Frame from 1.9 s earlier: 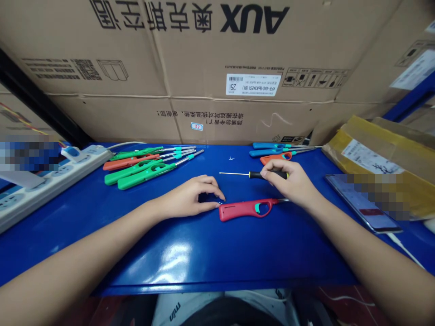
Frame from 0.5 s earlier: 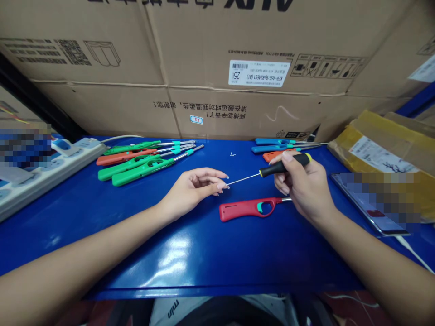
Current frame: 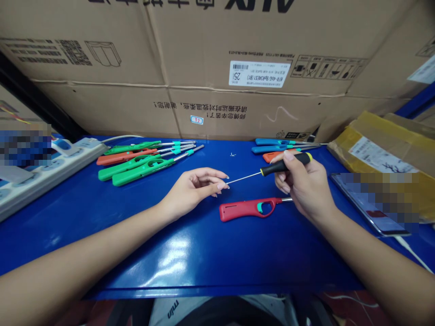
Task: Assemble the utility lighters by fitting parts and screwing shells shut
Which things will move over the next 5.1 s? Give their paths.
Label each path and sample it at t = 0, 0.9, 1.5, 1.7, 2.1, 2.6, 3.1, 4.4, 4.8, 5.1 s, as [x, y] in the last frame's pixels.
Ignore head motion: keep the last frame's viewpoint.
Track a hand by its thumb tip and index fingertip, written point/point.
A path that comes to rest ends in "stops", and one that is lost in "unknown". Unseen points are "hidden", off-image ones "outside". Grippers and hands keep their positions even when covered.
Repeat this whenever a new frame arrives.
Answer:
black and yellow screwdriver: [269, 169] [265, 170] [286, 158] [268, 173] [263, 188] [260, 186] [262, 187] [237, 186] [239, 189] [240, 191]
tiny screw: [227, 185] [226, 186] [240, 190] [224, 205] [226, 213] [228, 214] [228, 214] hidden hidden hidden
left hand: [228, 186]/[227, 179] [229, 187]/[227, 182] [230, 218]/[234, 198] [232, 226]/[236, 208] [236, 228]/[239, 209] [236, 227]/[239, 209] [235, 228]/[239, 208] [234, 230]/[234, 213] stops
right hand: [282, 151]/[275, 163] [275, 154]/[267, 166] [296, 124]/[290, 148] [277, 134]/[274, 162] [268, 160]/[268, 178] [263, 161]/[264, 176] [264, 161]/[264, 176] [231, 189]/[226, 168] [236, 192]/[229, 160] [245, 187]/[229, 159]

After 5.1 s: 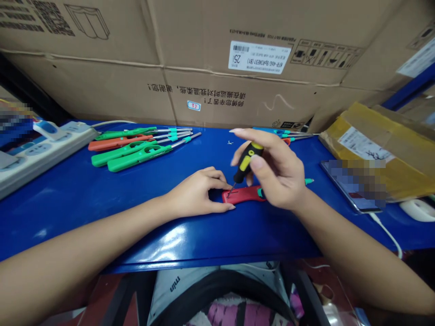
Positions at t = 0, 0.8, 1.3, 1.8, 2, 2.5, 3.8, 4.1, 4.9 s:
red utility lighter: [251, 194] [250, 195] [251, 194] [250, 195] [251, 194] [250, 194] [246, 195] [242, 197] [250, 194]
right hand: [248, 164]/[234, 137] [236, 176]/[239, 140] [245, 169]/[233, 137] [241, 170]/[237, 145] [243, 168]/[233, 143] [246, 170]/[230, 144] [239, 174]/[226, 151] [237, 178]/[230, 157] [243, 173]/[231, 159]

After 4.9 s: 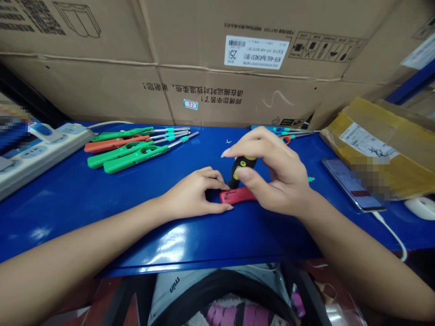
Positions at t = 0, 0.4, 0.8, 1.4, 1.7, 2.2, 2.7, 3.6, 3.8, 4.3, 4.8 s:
red utility lighter: [247, 195] [248, 194] [248, 194] [244, 197] [244, 194] [237, 195] [226, 166] [228, 180] [226, 180] [227, 184] [233, 171]
black and yellow screwdriver: [237, 171] [235, 170] [235, 172] [229, 171] [234, 167] [247, 155] [240, 162] stops
left hand: [232, 209]/[232, 195] [232, 207]/[231, 195] [232, 207]/[228, 198] [231, 206]/[226, 199] [222, 204]/[221, 195] [233, 206]/[232, 190] [219, 173]/[219, 173] [228, 175]/[220, 202] [225, 174]/[221, 200] [229, 178]/[219, 204] [231, 178]/[232, 177]
right hand: [237, 175]/[223, 159] [241, 173]/[219, 150] [241, 175]/[215, 148] [230, 179]/[215, 160] [236, 170]/[230, 151] [259, 154]/[254, 147] [274, 152]/[263, 155] [248, 185]/[243, 178] [254, 181]/[247, 177] [248, 187]/[245, 190] [245, 179]/[239, 169]

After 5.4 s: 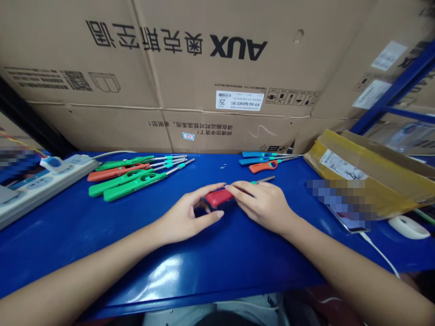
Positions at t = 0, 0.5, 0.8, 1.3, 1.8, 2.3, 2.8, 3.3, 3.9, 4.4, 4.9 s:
red utility lighter: [226, 195] [266, 173] stops
black and yellow screwdriver: [233, 187] [233, 187] [233, 187] [234, 188] [239, 184] [254, 177] [249, 176] [257, 180] stops
green lighter body shell: [133, 187] [131, 184] [128, 189] [130, 192] [170, 200] [175, 216] [197, 212] [204, 219] [217, 218] stops
green lighter cover shell: hidden hidden hidden hidden hidden hidden hidden hidden [216, 213] [214, 199] [215, 189]
left hand: [222, 210]/[224, 185] [158, 182]/[159, 169] [152, 186]/[155, 177] [150, 188]/[155, 186] [181, 197]/[181, 194] [205, 195]/[200, 187] [209, 213]/[218, 207] [214, 224]/[224, 209] [213, 226]/[217, 212] [211, 198]/[213, 191] [214, 230]/[214, 213]
right hand: [239, 195]/[228, 187] [269, 175]/[264, 170] [261, 175]/[261, 168] [249, 186]/[246, 182] [250, 188]/[246, 183] [263, 183]/[262, 180] [252, 190]/[244, 177] [237, 214]/[236, 213] [241, 224]/[242, 213] [237, 196]/[241, 204] [246, 230]/[247, 217]

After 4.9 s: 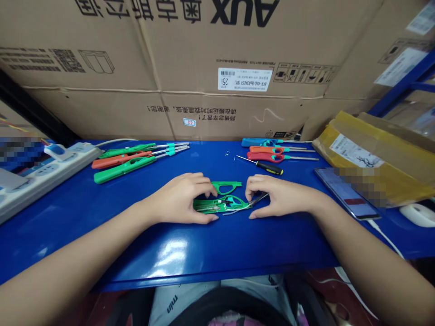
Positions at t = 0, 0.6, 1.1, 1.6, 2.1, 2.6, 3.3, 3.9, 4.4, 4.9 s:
green lighter body shell: [220, 206] [222, 191] [221, 191] [224, 204] [228, 213] stops
lighter inner mechanism with metal nozzle: [231, 205] [235, 182] [236, 184] [234, 185] [234, 184] [231, 184] [232, 185] [233, 185] [234, 181] [233, 186]
left hand: [217, 215]/[216, 199] [216, 196]/[219, 184] [211, 194]/[221, 187] [216, 213]/[223, 202] [221, 213]/[226, 201] [211, 188]/[213, 186] [212, 189]/[213, 187] [212, 188]/[215, 187] [213, 188]/[216, 183] [217, 192]/[222, 190]
right hand: [248, 216]/[250, 203] [245, 186]/[248, 192] [245, 194]/[246, 189] [244, 196]/[242, 193] [242, 193]/[241, 191] [239, 190]/[241, 190] [249, 190]/[250, 189] [253, 191]/[255, 190] [253, 182]/[256, 180] [249, 186]/[250, 190]

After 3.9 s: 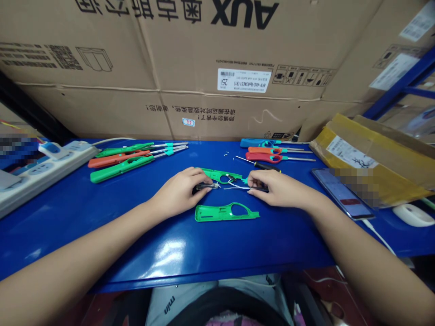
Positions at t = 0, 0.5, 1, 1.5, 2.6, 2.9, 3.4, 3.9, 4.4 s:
green lighter body shell: [225, 213] [225, 213] [225, 213] [224, 209] [219, 200] stops
lighter inner mechanism with metal nozzle: [232, 185] [232, 181] [232, 186] [233, 184] [236, 201] stops
left hand: [210, 188]/[214, 187] [211, 188]/[215, 183] [216, 192]/[220, 190] [218, 217]/[219, 206] [217, 208]/[221, 197] [217, 205]/[219, 198] [215, 205]/[218, 197] [217, 205]/[224, 194] [217, 207]/[226, 194]
right hand: [251, 192]/[254, 190] [252, 182]/[254, 180] [248, 186]/[249, 190] [250, 188]/[250, 188] [249, 199]/[245, 200] [246, 199]/[244, 196] [248, 200]/[248, 201] stops

